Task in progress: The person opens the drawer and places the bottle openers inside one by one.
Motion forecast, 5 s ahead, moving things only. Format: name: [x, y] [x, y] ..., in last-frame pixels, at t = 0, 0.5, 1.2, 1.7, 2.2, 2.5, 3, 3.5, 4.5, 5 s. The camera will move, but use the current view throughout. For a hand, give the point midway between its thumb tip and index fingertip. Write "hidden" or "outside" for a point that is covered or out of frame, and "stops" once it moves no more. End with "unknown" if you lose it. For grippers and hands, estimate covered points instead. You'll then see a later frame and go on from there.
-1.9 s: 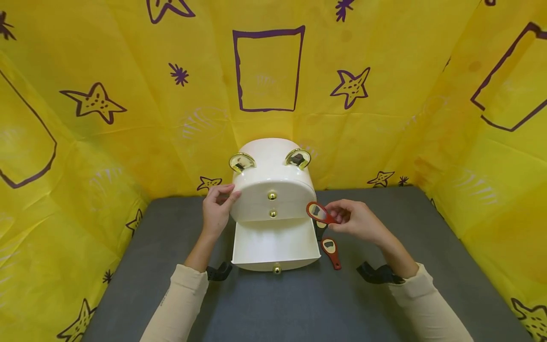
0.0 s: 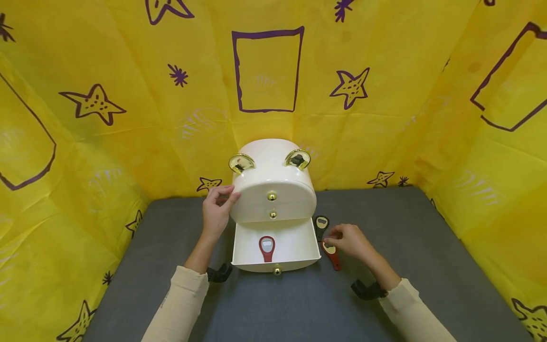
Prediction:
red bottle opener: [332, 253] [331, 252] [331, 251] [331, 250] [331, 250] [332, 251] [333, 251] [339, 244] [334, 225] [323, 224]
right hand: [324, 242] [333, 255] [332, 266] [333, 263] [336, 263] [337, 263] [337, 263] [343, 255] [338, 235] [328, 233]

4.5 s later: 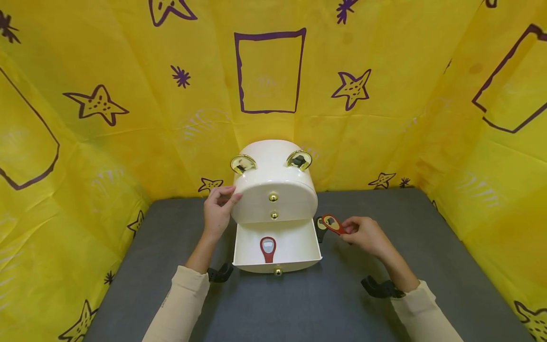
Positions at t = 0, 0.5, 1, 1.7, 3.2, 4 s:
red bottle opener: [335, 226] [324, 225] [317, 227] [311, 234] [281, 251] [281, 251]
right hand: [339, 236] [329, 233] [323, 235] [317, 241] [322, 232] [321, 234]

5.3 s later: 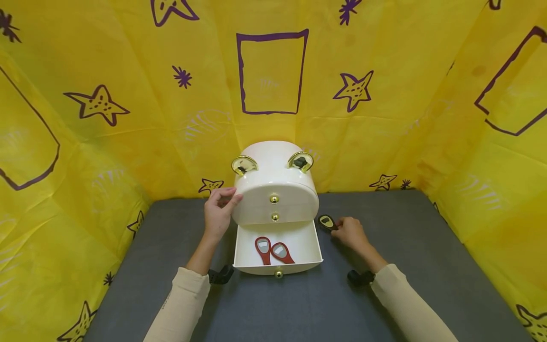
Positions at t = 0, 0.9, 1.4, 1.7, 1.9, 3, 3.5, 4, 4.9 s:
black bottle opener: [329, 224] [337, 221] [330, 223] [326, 226] [320, 227] [306, 235] [279, 237] stops
right hand: [334, 232] [342, 229] [336, 231] [332, 233] [327, 235] [311, 239] [310, 239] [310, 241] [287, 287]

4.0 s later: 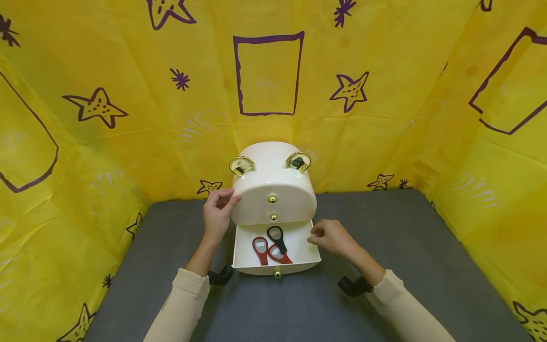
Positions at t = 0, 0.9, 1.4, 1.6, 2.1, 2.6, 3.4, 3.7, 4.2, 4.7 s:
white drawer with gold knob: [275, 250] [275, 250] [275, 250] [275, 250] [276, 250] [273, 241] [274, 231] stops
right hand: [308, 240] [285, 286] [278, 290] [274, 286] [272, 280] [269, 266] [271, 244] [270, 240] stops

